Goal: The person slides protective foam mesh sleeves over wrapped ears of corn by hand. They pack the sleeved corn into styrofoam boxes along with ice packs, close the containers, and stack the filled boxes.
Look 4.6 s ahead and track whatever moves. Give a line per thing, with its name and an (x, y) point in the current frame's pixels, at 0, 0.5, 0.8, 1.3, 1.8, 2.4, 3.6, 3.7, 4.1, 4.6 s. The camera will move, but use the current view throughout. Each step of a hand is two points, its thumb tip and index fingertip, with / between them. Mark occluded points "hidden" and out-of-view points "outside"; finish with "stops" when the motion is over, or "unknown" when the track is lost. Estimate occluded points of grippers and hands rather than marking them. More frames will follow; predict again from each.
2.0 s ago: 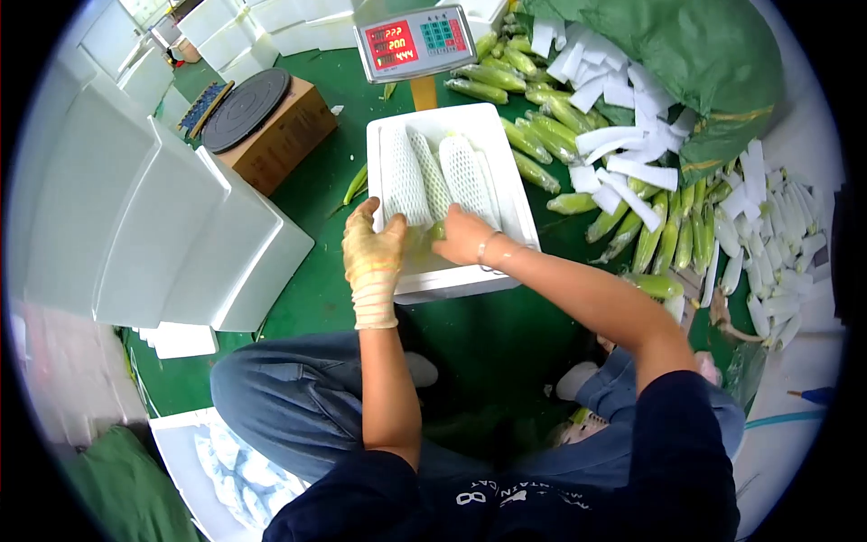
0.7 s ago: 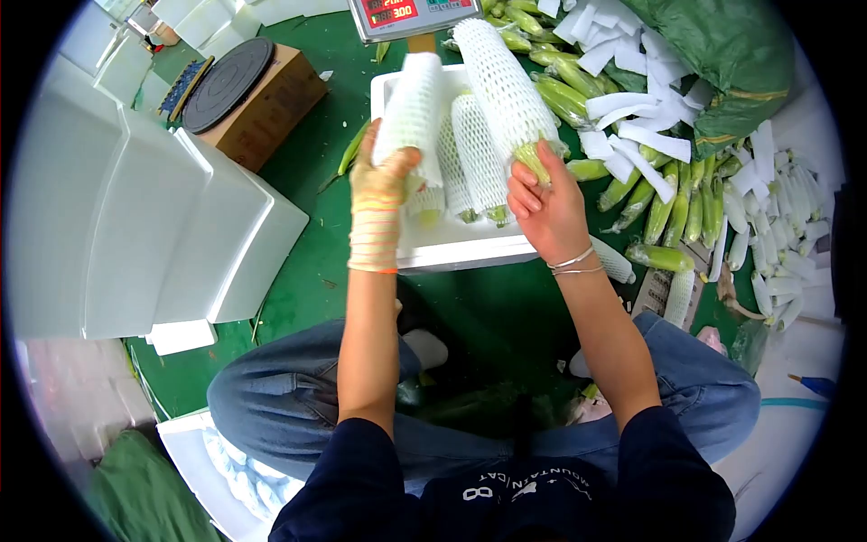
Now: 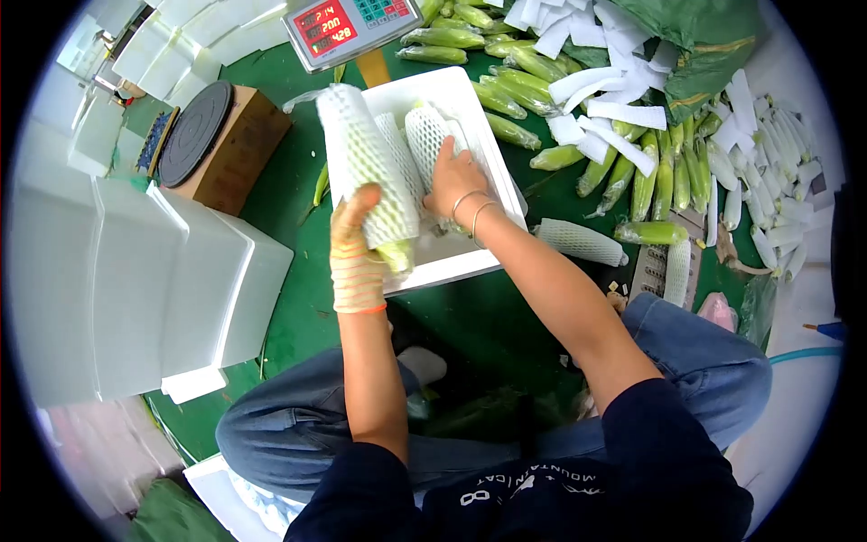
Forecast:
mesh-sleeved corn with yellow tip: (366, 176) (249, 253) (283, 229) (297, 220) (319, 208) (326, 206) (416, 158) stops
long mesh-sleeved corn with green end: (366, 165) (304, 218) (345, 205) (356, 202) (368, 198) (373, 194) (454, 151) stops
mesh-sleeved corn ear: (431, 146) (453, 152) (448, 158) (568, 189) (636, 200) (602, 229) stops
mesh-sleeved corn ear: (580, 243) (580, 243) (580, 243) (580, 243) (580, 243) (597, 184) (399, 162) (380, 162) (386, 183) (386, 183)
left hand: (361, 190)/(372, 175) (287, 235)/(287, 197) (273, 254)/(281, 211) (286, 246)/(286, 214) (306, 229)/(284, 199) (302, 218)/(299, 187) (387, 169)/(362, 154) (387, 174)/(363, 161) (331, 185)/(325, 180) (394, 204)/(386, 200)
right hand: (433, 190)/(456, 145) (405, 192)/(403, 178) (450, 208)/(483, 178) (593, 201)/(562, 184) (642, 224)/(656, 195) (599, 226)/(613, 194) (473, 199)/(475, 164) (494, 218)/(497, 181) (520, 245)/(521, 216) (506, 245)/(506, 217)

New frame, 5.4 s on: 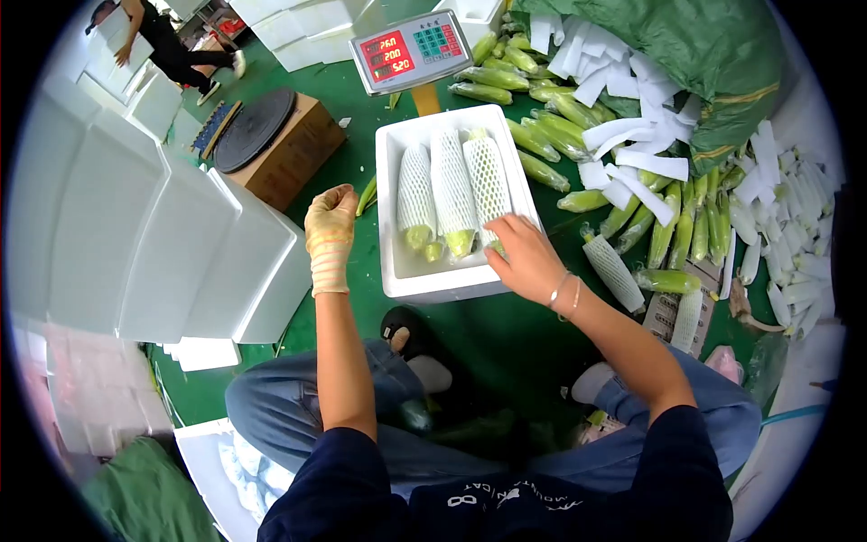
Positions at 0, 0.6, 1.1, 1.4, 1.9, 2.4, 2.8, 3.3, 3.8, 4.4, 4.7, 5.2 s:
mesh-sleeved corn with yellow tip: (452, 190) (452, 190) (452, 190) (452, 190) (452, 190) (435, 184) (368, 141) (364, 161) (285, 208) (263, 240) (279, 226) (325, 203)
long mesh-sleeved corn with green end: (488, 187) (480, 194) (480, 194) (480, 194) (480, 194) (480, 194) (480, 194) (462, 184) (343, 177) (307, 210) (332, 203) (379, 193)
mesh-sleeved corn ear: (416, 196) (416, 196) (416, 190) (411, 191) (451, 138) (590, 170) (604, 303) (609, 297) (613, 292) stops
small mesh-sleeved corn ear: (425, 206) (425, 206) (425, 206) (425, 206) (425, 206) (425, 206) (425, 206) (425, 206) (421, 199) (415, 188) (417, 203) (417, 203)
left hand: (353, 193)/(350, 190) (364, 190)/(360, 194) (455, 228)/(444, 212) (349, 185)/(353, 189) (351, 186)/(358, 189) (462, 200)/(442, 197) (338, 147)/(385, 133) (364, 176)/(384, 163) (283, 232)/(313, 179) (269, 236)/(291, 205) (278, 230)/(298, 200) (311, 225)/(329, 195)
right hand: (493, 251)/(491, 228) (570, 298)/(567, 281) (573, 297)/(568, 277) (423, 238)/(421, 204) (504, 143)/(490, 141) (648, 206)/(619, 165) (639, 327)/(626, 284) (464, 209)/(477, 161) (412, 136)/(410, 142) (409, 210)/(423, 224) (450, 240)/(467, 223) (478, 215)/(501, 189)

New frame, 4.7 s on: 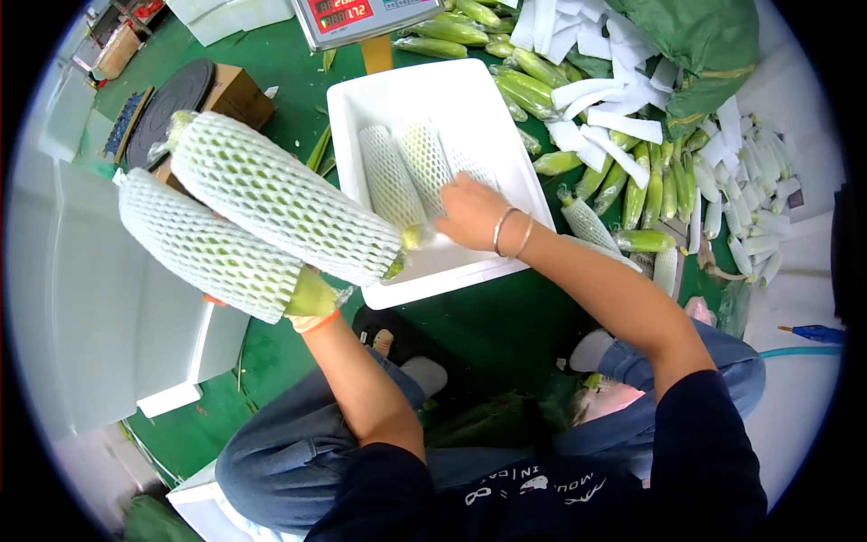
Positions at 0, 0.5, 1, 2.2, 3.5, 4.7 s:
mesh-sleeved corn with yellow tip: (219, 251) (285, 206) (329, 189) (293, 200) (293, 200) (495, 174)
long mesh-sleeved corn with green end: (287, 199) (359, 179) (408, 179) (362, 179) (361, 179) hidden
small mesh-sleeved corn ear: (390, 183) (390, 183) (390, 183) (390, 183) (431, 148) hidden
greenish mesh-sleeved corn ear: (427, 165) (424, 167) (562, 161) (420, 149) (458, 139) hidden
left hand: (217, 252)/(236, 201) (264, 240)/(281, 189) (282, 217)/(322, 163) (252, 245)/(273, 183) (251, 234)/(279, 183) (448, 155)/(417, 121)
right hand: (440, 225)/(454, 201) (465, 190)/(487, 157) (575, 227)/(562, 179) (436, 179)/(449, 147) (434, 184)/(435, 157) (646, 214)/(644, 196)

